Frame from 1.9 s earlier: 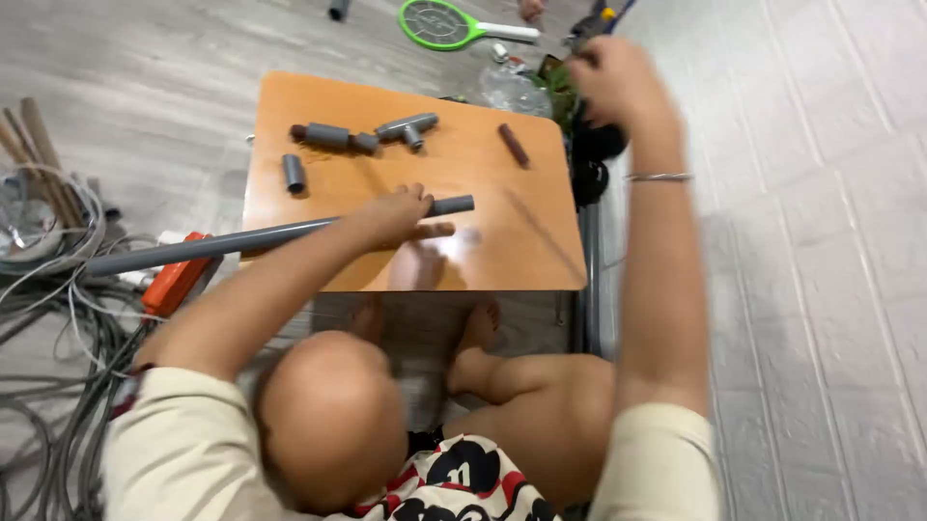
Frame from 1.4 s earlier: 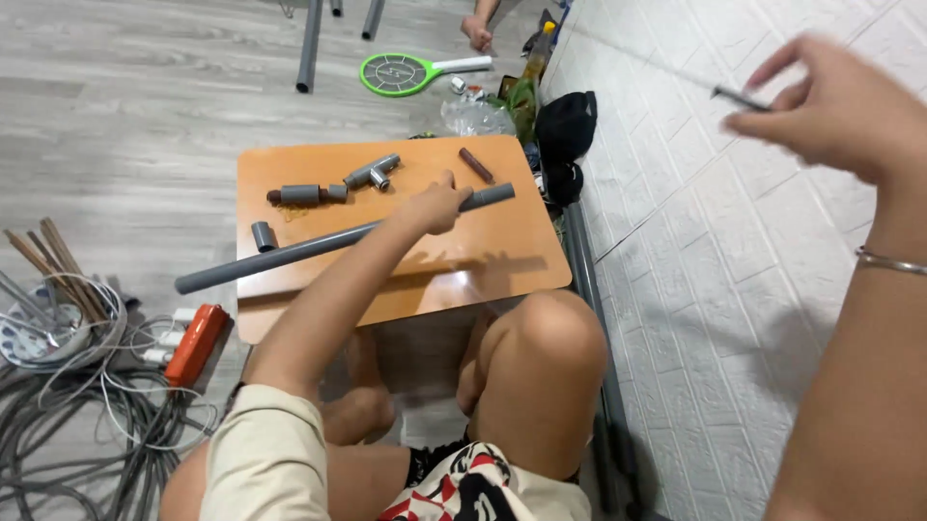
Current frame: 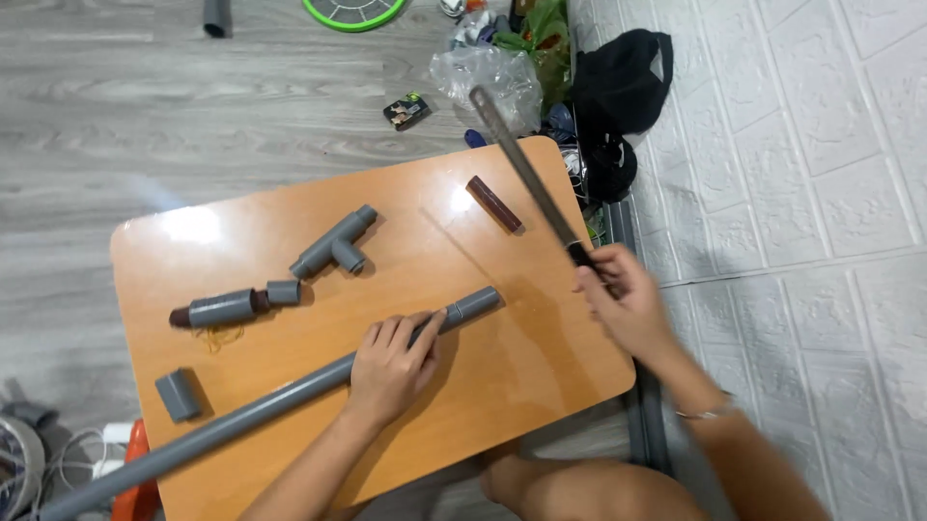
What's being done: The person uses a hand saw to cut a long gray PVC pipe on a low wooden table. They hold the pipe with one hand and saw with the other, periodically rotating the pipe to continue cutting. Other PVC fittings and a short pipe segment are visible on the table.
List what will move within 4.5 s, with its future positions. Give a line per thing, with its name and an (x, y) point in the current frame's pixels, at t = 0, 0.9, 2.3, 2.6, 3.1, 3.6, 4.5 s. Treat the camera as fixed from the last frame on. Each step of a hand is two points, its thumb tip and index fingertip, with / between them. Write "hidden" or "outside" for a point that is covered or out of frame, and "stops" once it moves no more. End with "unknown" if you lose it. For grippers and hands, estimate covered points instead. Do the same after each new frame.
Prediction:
long gray PVC pipe: (268, 408) (257, 329) (275, 348) (281, 347) (280, 347) (278, 348) (284, 355)
hand saw with black handle: (553, 217) (512, 220) (462, 278) (465, 282) (450, 293) (453, 295) (440, 283)
left hand: (431, 337)/(441, 314) (422, 295)/(426, 274) (418, 287)/(413, 269) (423, 274)/(414, 257) (421, 272)/(413, 257) (417, 274)/(411, 257) (426, 286)/(420, 267)
right hand: (581, 273)/(584, 262) (538, 272)/(534, 274) (486, 324)/(483, 319) (485, 326)/(479, 319) (476, 336)/(475, 335) (481, 338)/(478, 348) (462, 324)/(466, 325)

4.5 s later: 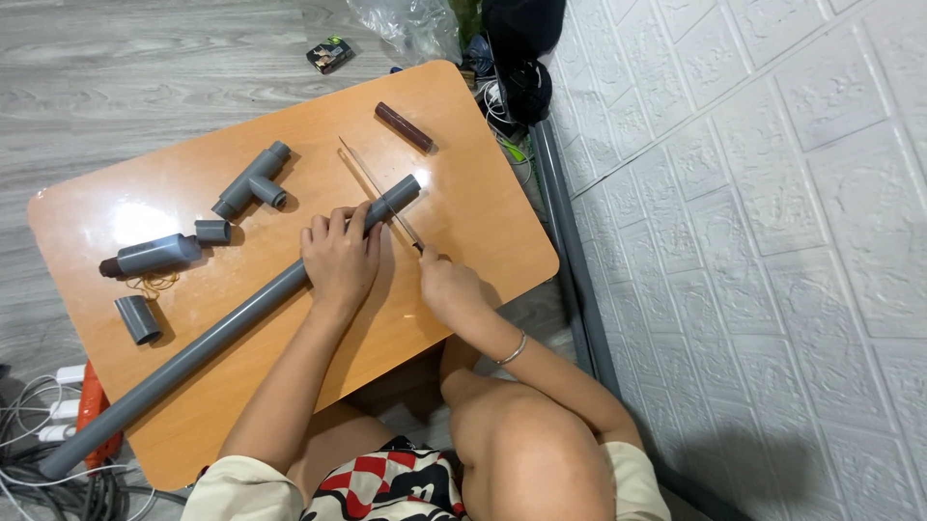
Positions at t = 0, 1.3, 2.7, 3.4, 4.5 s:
hand saw with black handle: (395, 217) (415, 233) (386, 218) (400, 210) (404, 228)
left hand: (377, 224)/(365, 205) (385, 228)/(371, 210) (346, 210)/(327, 193) (399, 231)/(379, 216) (378, 217)/(362, 201)
right hand: (426, 259)/(434, 257) (446, 274)/(452, 293) (430, 274)/(441, 267) (429, 267)/(442, 274) (441, 279)/(453, 285)

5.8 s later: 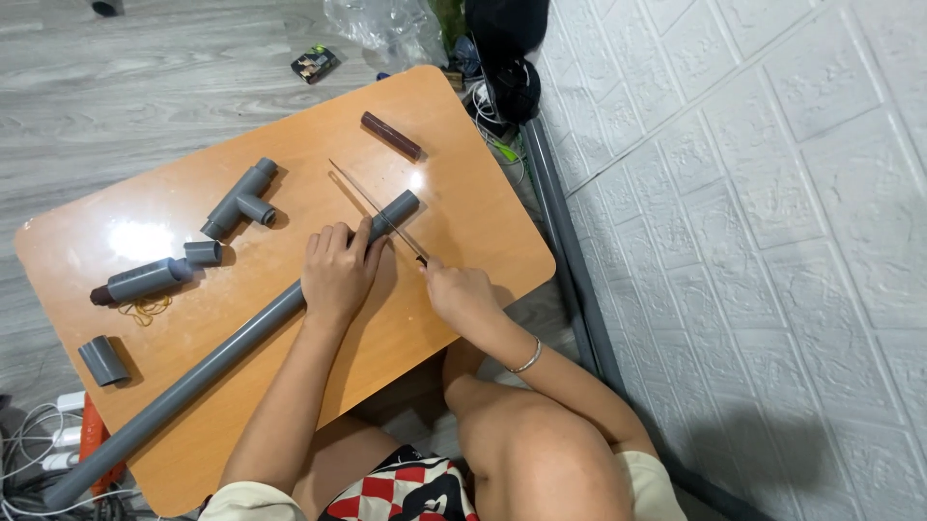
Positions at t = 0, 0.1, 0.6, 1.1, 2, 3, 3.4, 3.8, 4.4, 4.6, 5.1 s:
hand saw with black handle: (397, 232) (396, 229) (395, 235) (395, 228) (410, 245) (418, 257) (402, 221) (424, 266) (411, 267) stops
left hand: (386, 233)/(367, 219) (384, 233)/(365, 219) (381, 236)/(363, 220) (380, 235)/(365, 218) (381, 232)/(367, 218) (378, 234)/(361, 220) (402, 247)/(385, 229) (382, 237)/(362, 226) (374, 239)/(354, 226) (386, 247)/(365, 233) (381, 239)/(357, 228)
right hand: (429, 269)/(437, 275) (428, 269)/(437, 275) (422, 272)/(441, 285) (429, 268)/(442, 280) (455, 297)/(461, 309) (463, 301)/(477, 321) (438, 278)/(448, 292) (466, 312)/(477, 336) (451, 320)/(464, 344) (452, 304)/(469, 321) (455, 317)/(469, 343)

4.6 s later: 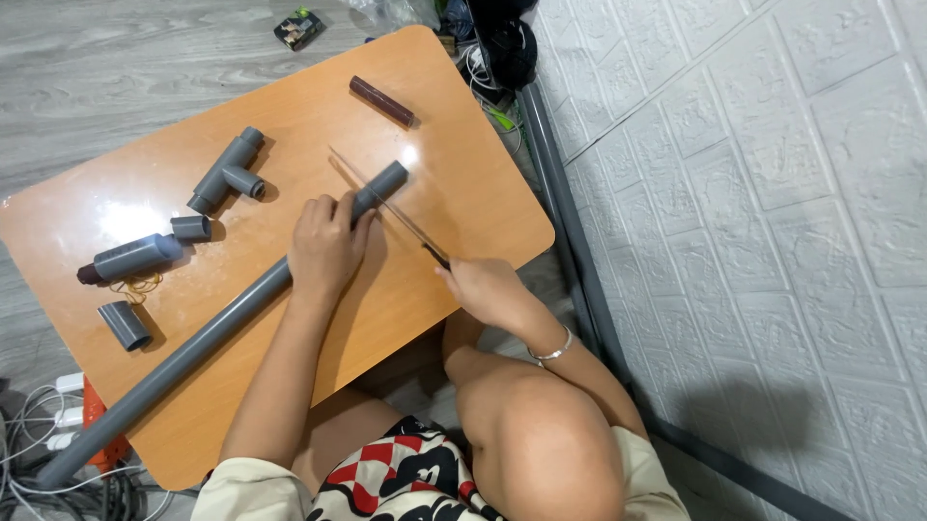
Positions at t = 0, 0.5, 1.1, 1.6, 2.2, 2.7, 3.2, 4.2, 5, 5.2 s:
long gray PVC pipe: (225, 323) (223, 311) (230, 319) (235, 329) (229, 319) (222, 314) (220, 320) (373, 289) (375, 296) (387, 301)
hand saw with black handle: (404, 223) (403, 228) (394, 211) (400, 212) (411, 227) (395, 211) (386, 201) (425, 194) (425, 191) (442, 196)
left hand: (373, 208)/(350, 195) (367, 200)/(342, 189) (356, 204)/(338, 186) (375, 207)/(348, 201) (379, 205)/(357, 197) (376, 201)/(348, 189) (342, 203)/(324, 180) (371, 216)/(384, 241) (370, 207)/(379, 242) (395, 215)/(395, 243)
right hand: (444, 266)/(463, 284) (447, 280)/(462, 306) (434, 260)/(441, 257) (439, 254)/(449, 255) (457, 277)/(459, 272) (431, 266)/(440, 269) (435, 248)/(446, 254) (490, 201)/(486, 197) (478, 198)/(500, 219) (506, 172)/(519, 216)

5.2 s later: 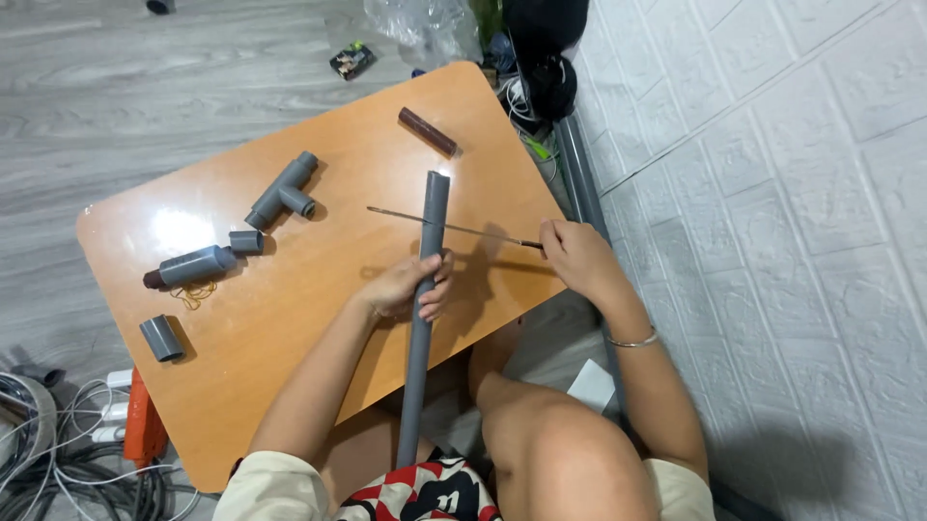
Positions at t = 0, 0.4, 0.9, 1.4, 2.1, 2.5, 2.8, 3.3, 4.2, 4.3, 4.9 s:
hand saw with black handle: (481, 233) (411, 216) (435, 225) (433, 231) (469, 244) (413, 232) (493, 264) (490, 262) (500, 262) (446, 252) (482, 261)
left hand: (434, 248)/(433, 275) (436, 255)/(432, 272) (456, 269)/(442, 294) (434, 280)/(445, 263) (434, 279)/(457, 265) (433, 282)/(442, 279) (438, 285)/(444, 288) (432, 285)/(439, 284) (434, 277)/(424, 289) (444, 278)/(430, 292) (449, 279)/(437, 291)
right hand: (545, 214)/(555, 257) (478, 210)/(487, 249) (502, 222)/(512, 254) (506, 222)/(520, 269) (535, 255)/(542, 289) (480, 226)/(485, 273) (551, 266)/(554, 301) (565, 286)/(545, 268) (574, 286)/(557, 270) (521, 277)/(502, 261) (553, 286)/(536, 269)

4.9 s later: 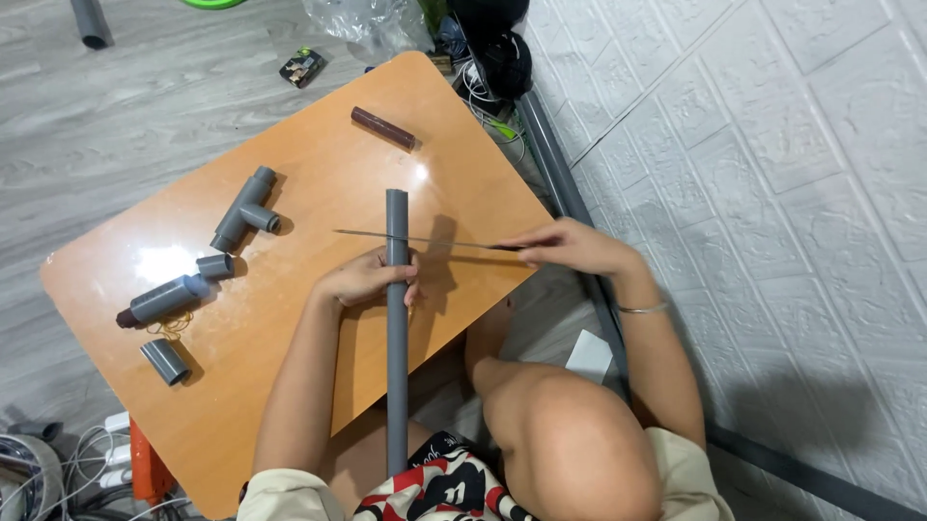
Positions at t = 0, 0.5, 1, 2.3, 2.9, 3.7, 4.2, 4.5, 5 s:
hand saw with black handle: (449, 243) (389, 232) (390, 237) (408, 240) (446, 256) (408, 256) (463, 266) (466, 260) (410, 258)
left hand: (419, 266)/(409, 280) (430, 274)/(420, 295) (429, 268)/(417, 286) (411, 268)/(401, 279) (426, 272)/(417, 276) (426, 292)/(413, 299) stops
right hand: (522, 258)/(504, 244) (467, 260)/(450, 242) (465, 259)/(447, 240) (473, 256)/(465, 244) (509, 270)/(497, 259) (472, 269)/(463, 259) (538, 289)/(523, 274) (556, 279)/(538, 262) (493, 277)/(474, 259)

